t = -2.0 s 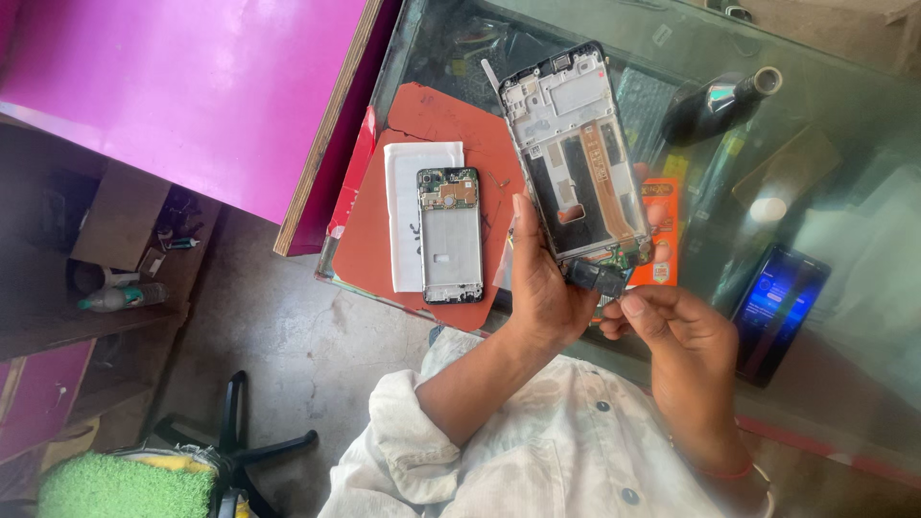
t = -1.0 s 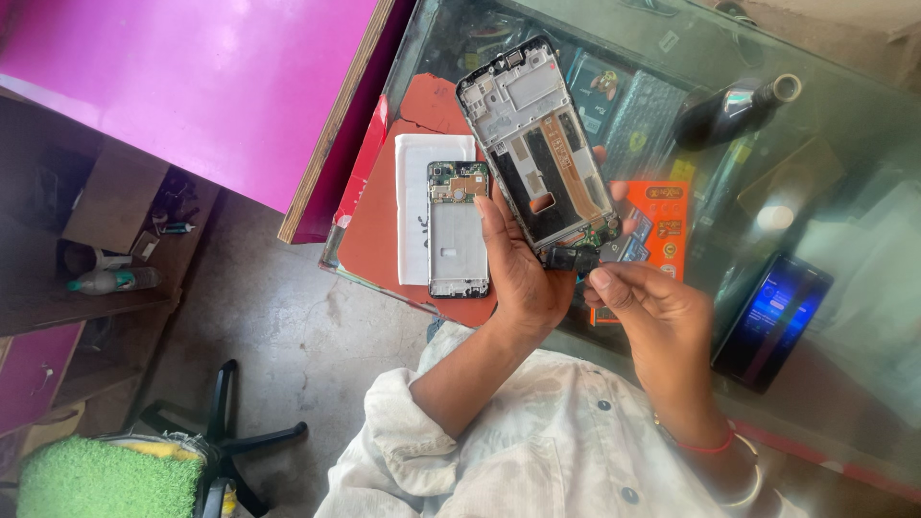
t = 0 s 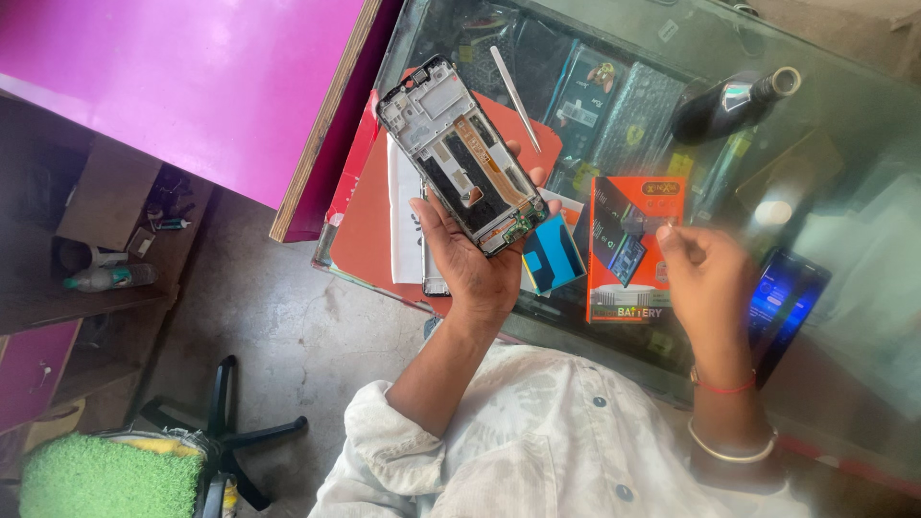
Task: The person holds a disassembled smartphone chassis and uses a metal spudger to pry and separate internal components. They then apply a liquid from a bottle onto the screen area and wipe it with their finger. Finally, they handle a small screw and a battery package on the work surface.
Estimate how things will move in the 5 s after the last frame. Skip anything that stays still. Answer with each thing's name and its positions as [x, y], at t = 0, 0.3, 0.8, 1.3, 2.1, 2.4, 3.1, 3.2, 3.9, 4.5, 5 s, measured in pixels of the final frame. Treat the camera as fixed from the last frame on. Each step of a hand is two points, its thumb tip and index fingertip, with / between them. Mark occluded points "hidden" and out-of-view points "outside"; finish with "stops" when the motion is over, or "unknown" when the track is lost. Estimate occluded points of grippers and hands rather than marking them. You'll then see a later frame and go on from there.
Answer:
smartphone chassis with copper flex cable: [462, 157] [479, 155] [483, 154] [520, 162] [556, 173] [559, 172] [554, 173] [554, 173] [591, 176] [594, 178] [612, 187]
thin metal prying blade: hidden hidden hidden hidden [655, 287] [641, 298] [634, 290] [633, 290] [648, 292] [649, 295] [657, 284]
left hand: [412, 202]/[461, 144] [424, 199]/[482, 142] [422, 199]/[487, 140] [468, 191]/[544, 150] [488, 206]/[592, 169] [491, 207]/[597, 175] [493, 228]/[602, 193] [493, 230]/[600, 184] [521, 219]/[621, 191] [526, 212]/[626, 189] [582, 241]/[629, 189]
right hand: [665, 232]/[672, 233] [666, 233]/[675, 234] [663, 234]/[673, 234] [627, 283]/[638, 258] [672, 303]/[689, 298] [657, 313]/[680, 307] [660, 304]/[665, 294] [658, 304]/[665, 294] [655, 306]/[666, 277] [667, 314]/[681, 298] [670, 298]/[689, 287]

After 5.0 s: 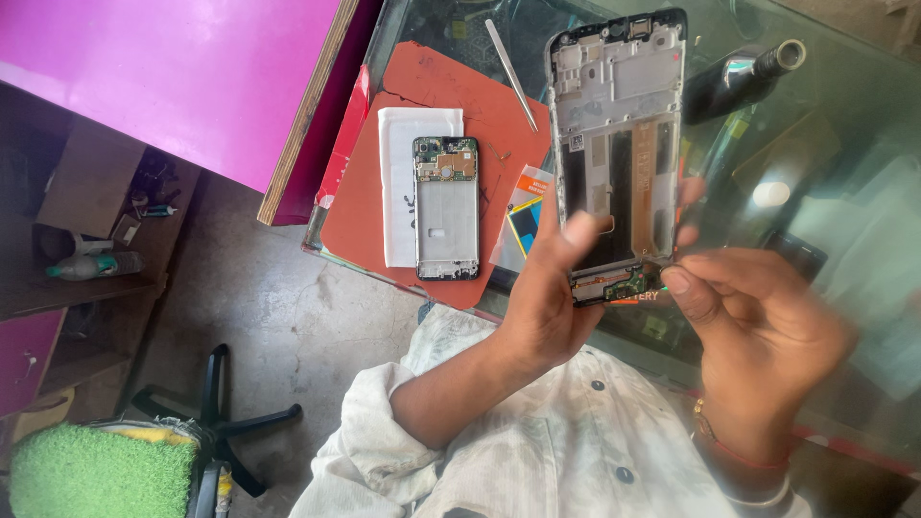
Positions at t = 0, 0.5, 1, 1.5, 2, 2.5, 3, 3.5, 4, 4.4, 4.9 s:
smartphone chassis with copper flex cable: [616, 161] [594, 153] [596, 158] [596, 162] [599, 161] [601, 161] [611, 160] [610, 157] [617, 163] [637, 175] [629, 172]
thin metal prying blade: [662, 263] [679, 283] [669, 284] [668, 281] [664, 276] [667, 278] [679, 284] [672, 293] [664, 288] [696, 293] [667, 303]
left hand: [586, 218]/[633, 164] [624, 245]/[623, 164] [604, 245]/[620, 161] [603, 245]/[598, 158] [601, 246]/[628, 163] [598, 271]/[631, 159] [602, 288]/[641, 171] [602, 286]/[635, 161] [602, 295]/[632, 158] [568, 282]/[649, 186] [561, 271]/[649, 178]
right hand: [675, 278]/[695, 266] [685, 289]/[706, 288] [674, 288]/[696, 284] [679, 293]/[683, 291] [674, 288]/[688, 283] [677, 288]/[696, 288] [684, 289]/[705, 290] [680, 298]/[700, 301] [678, 298]/[697, 297] [710, 299]/[730, 300] [685, 314]/[705, 307]

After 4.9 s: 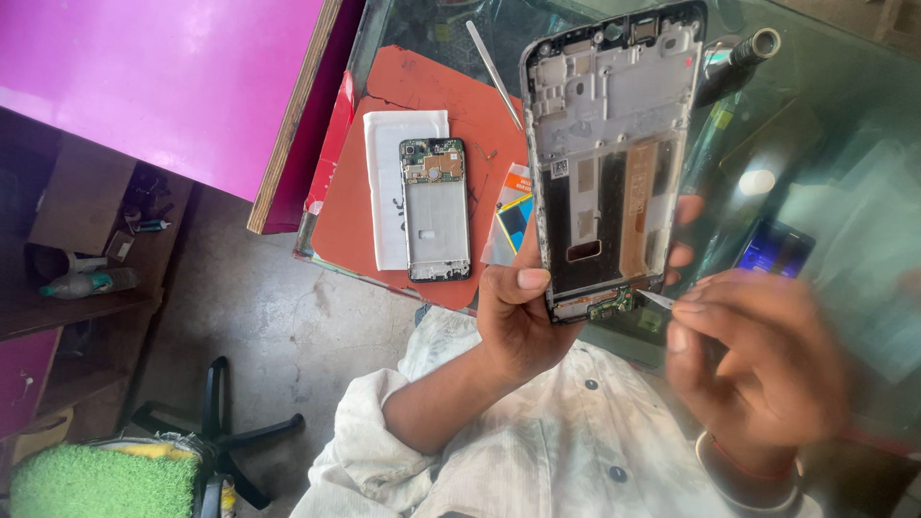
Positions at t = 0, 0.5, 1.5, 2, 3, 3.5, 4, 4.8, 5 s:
smartphone chassis with copper flex cable: [610, 170] [607, 173] [622, 175] [635, 179] [647, 183] [642, 179] [644, 183] [657, 218] [660, 221]
left hand: [545, 271]/[632, 175] [543, 277]/[624, 179] [551, 272]/[627, 181] [554, 271]/[627, 182] [562, 270]/[632, 189] [558, 269]/[628, 185] [569, 289]/[627, 190] [578, 342]/[651, 233] [578, 344]/[653, 238]
right hand: [674, 310]/[694, 302] [663, 320]/[688, 314] [639, 312]/[668, 302] [645, 304]/[668, 302] [660, 295]/[679, 294] [654, 295]/[677, 302] [667, 301]/[686, 297] [671, 312]/[683, 289] [670, 311]/[683, 287]

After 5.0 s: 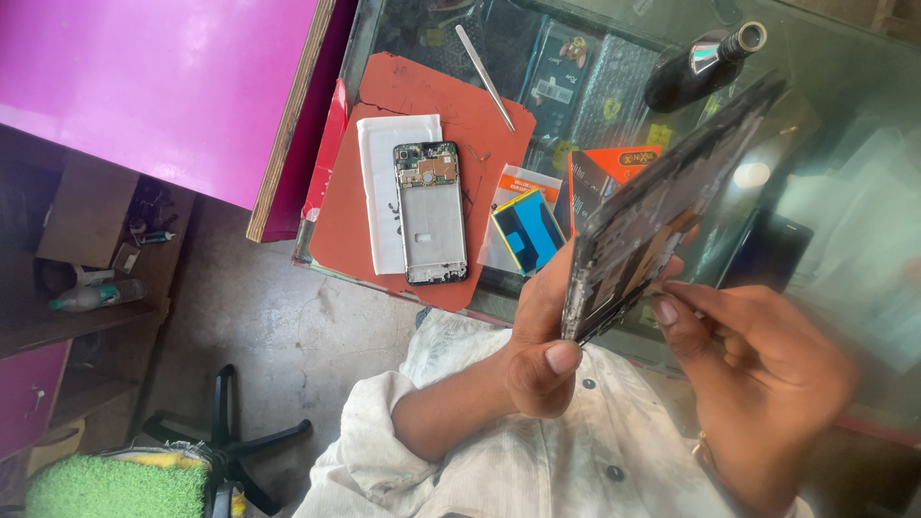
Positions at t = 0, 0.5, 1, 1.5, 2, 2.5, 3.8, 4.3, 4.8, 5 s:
smartphone chassis with copper flex cable: [648, 219] [634, 208] [602, 197] [578, 187] [565, 181] [572, 187] [573, 216] [567, 228] [515, 219] [512, 212]
thin metal prying blade: [655, 294] [656, 299] [653, 305] [651, 312] [651, 318] [685, 302] hidden hidden [819, 374] hidden
left hand: [568, 344]/[644, 236] [557, 341]/[633, 232] [544, 295]/[616, 200] [535, 287]/[604, 188] [538, 278]/[580, 173] [621, 325]/[593, 196] [596, 300]/[628, 223] [588, 310]/[614, 231] [579, 318]/[563, 217] [572, 310]/[559, 224]
right hand: [664, 308]/[676, 284] [668, 303]/[693, 295] [704, 306]/[728, 307] [653, 320]/[682, 306] [645, 327]/[676, 318] [701, 317]/[709, 309] [650, 286]/[741, 299] [647, 302]/[749, 319] [673, 306]/[762, 332] [744, 330]/[776, 341]

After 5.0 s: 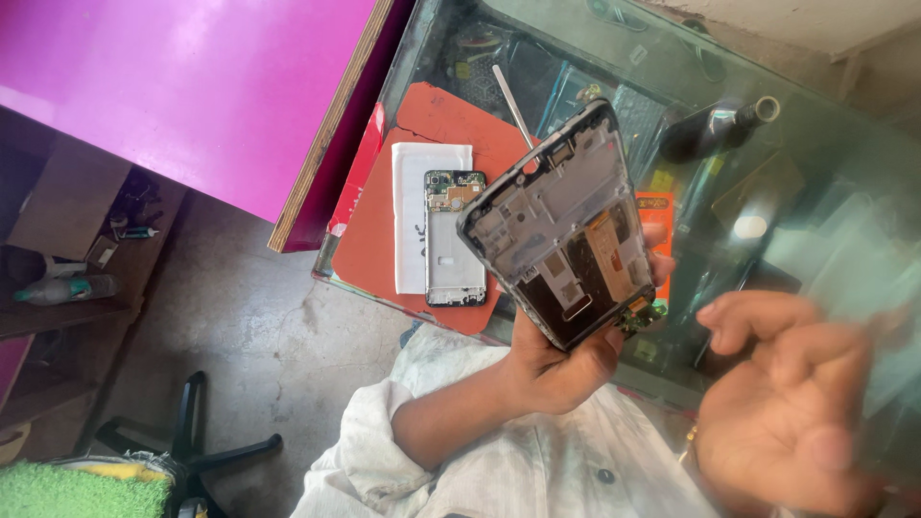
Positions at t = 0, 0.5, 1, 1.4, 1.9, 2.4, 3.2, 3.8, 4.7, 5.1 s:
smartphone chassis with copper flex cable: [563, 233] [608, 226] [622, 229] [634, 228] [642, 254] [603, 282] [590, 282] [583, 279] [569, 265] [572, 266]
thin metal prying blade: hidden hidden hidden [721, 282] [715, 264] [666, 287] [630, 274] [626, 289] hidden hidden
left hand: [608, 325]/[607, 247] [619, 336]/[613, 238] [624, 344]/[625, 233] [622, 339]/[620, 244] [626, 327]/[612, 257] [615, 283]/[597, 235] [609, 278]/[611, 257] [604, 277]/[604, 258] [585, 264]/[576, 242] [587, 267]/[586, 249]
right hand: [756, 352]/[780, 364] [790, 352]/[774, 339] [759, 347]/[772, 342] [737, 320]/[757, 310] [730, 286]/[742, 274] [674, 302]/[694, 293] [632, 295]/[645, 275] [631, 311]/[645, 292] [629, 337]/[646, 319] [626, 349]/[649, 323]

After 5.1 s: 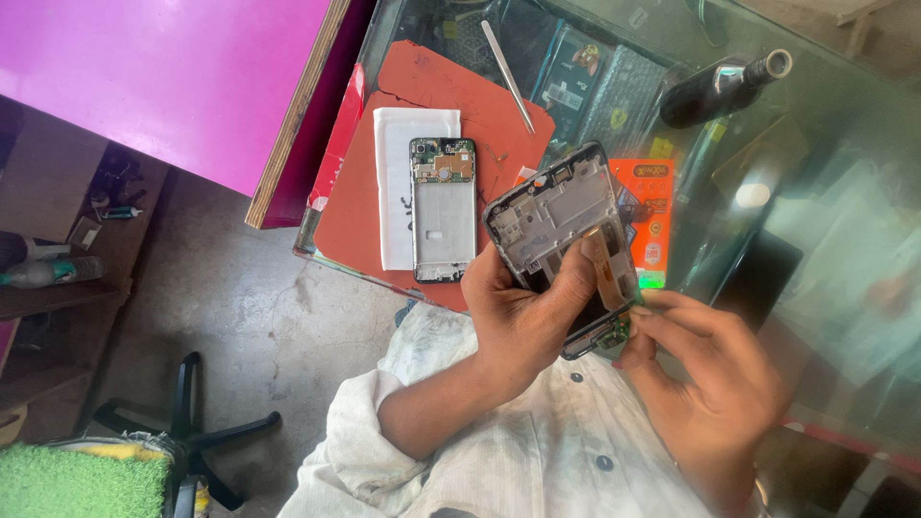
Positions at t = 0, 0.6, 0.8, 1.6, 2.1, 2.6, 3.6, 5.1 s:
smartphone chassis with copper flex cable: [566, 250] [580, 254] [584, 254] [582, 257] [591, 267] [594, 270] [591, 269] [577, 263]
thin metal prying blade: hidden hidden hidden [688, 324] [650, 277] [645, 262] hidden [596, 257]
left hand: [582, 252]/[581, 232] [597, 258]/[594, 240] [605, 259]/[604, 241] [596, 252]/[587, 220] [605, 273]/[595, 234] [608, 277]/[601, 238] [634, 288]/[601, 221] [555, 243]/[567, 210]
right hand: [622, 336]/[647, 310] [631, 351]/[650, 323] [637, 348]/[654, 325] [692, 329]/[709, 319] [663, 286]/[677, 279] [657, 273]/[672, 266] [635, 295]/[656, 277] [602, 268]/[617, 258]

